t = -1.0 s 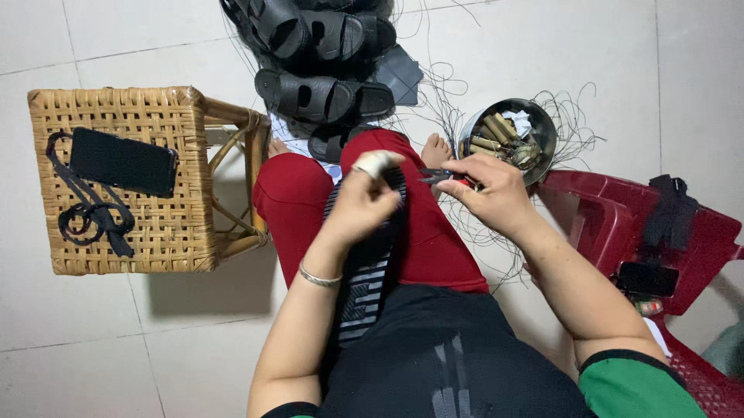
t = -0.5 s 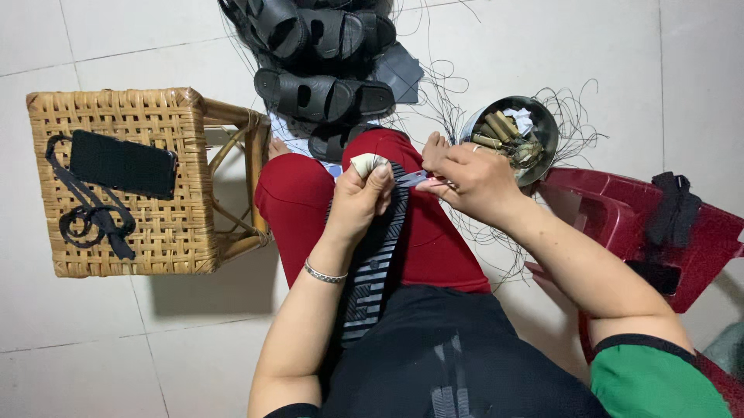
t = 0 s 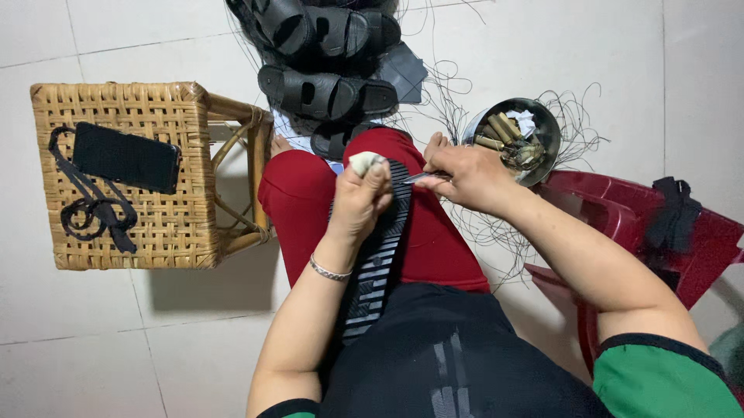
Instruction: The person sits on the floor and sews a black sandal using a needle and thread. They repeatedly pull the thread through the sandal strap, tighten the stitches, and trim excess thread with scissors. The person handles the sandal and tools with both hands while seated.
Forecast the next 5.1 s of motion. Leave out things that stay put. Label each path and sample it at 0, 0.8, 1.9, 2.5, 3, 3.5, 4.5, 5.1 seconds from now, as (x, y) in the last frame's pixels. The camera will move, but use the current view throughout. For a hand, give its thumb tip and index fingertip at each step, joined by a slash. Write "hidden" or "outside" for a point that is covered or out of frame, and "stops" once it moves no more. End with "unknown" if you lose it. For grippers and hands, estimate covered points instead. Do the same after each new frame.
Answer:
black sandal: (377, 253) (425, 185) (477, 96) (399, 151) (357, 207) (348, 181) (350, 178) (195, 117)
thread snips with red and blue handles: (423, 176) (493, 95) (611, 99) (426, 254) (454, 167) (454, 186) (462, 196) (470, 165)
wooden-handled awl: hidden hidden hidden hidden (474, 226) (458, 251) (460, 242) (464, 228)
woven rattan stool: (139, 175) (139, 175) (87, 278) stops
left hand: (388, 168)/(389, 175) (137, 410)/outside (151, 347)/(95, 338) (396, 243)/(375, 225) (256, 210)/(276, 196) (256, 172)/(256, 156) (249, 173)/(249, 170) (229, 173)/(243, 177)
right hand: (419, 190)/(429, 178) (485, 130)/(481, 124) (565, 114)/(565, 101) (424, 254)/(417, 243) (448, 184)/(448, 185) (445, 210)/(437, 204) (474, 183)/(453, 185) (471, 174)/(458, 173)

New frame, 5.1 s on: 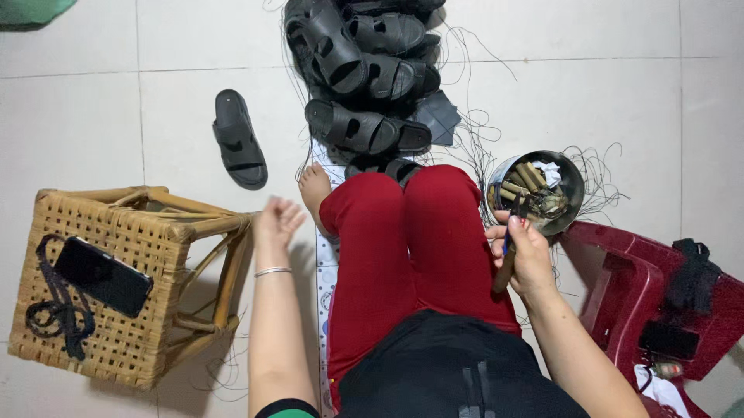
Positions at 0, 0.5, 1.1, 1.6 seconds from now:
black sandal: (366, 129) (369, 135) (360, 154) (318, 164)
thread snips with red and blue handles: (514, 212) (508, 240) (627, 291) (553, 221)
wooden-handled awl: (503, 272) (495, 303) (596, 324) (544, 264)
left hand: (275, 194)/(284, 199) (345, 148)/(332, 138) (328, 169)/(317, 170) (238, 237)/(238, 225)
right hand: (515, 222)/(500, 218) (494, 262)/(487, 256) (635, 291)/(618, 288) (554, 227)/(551, 225)

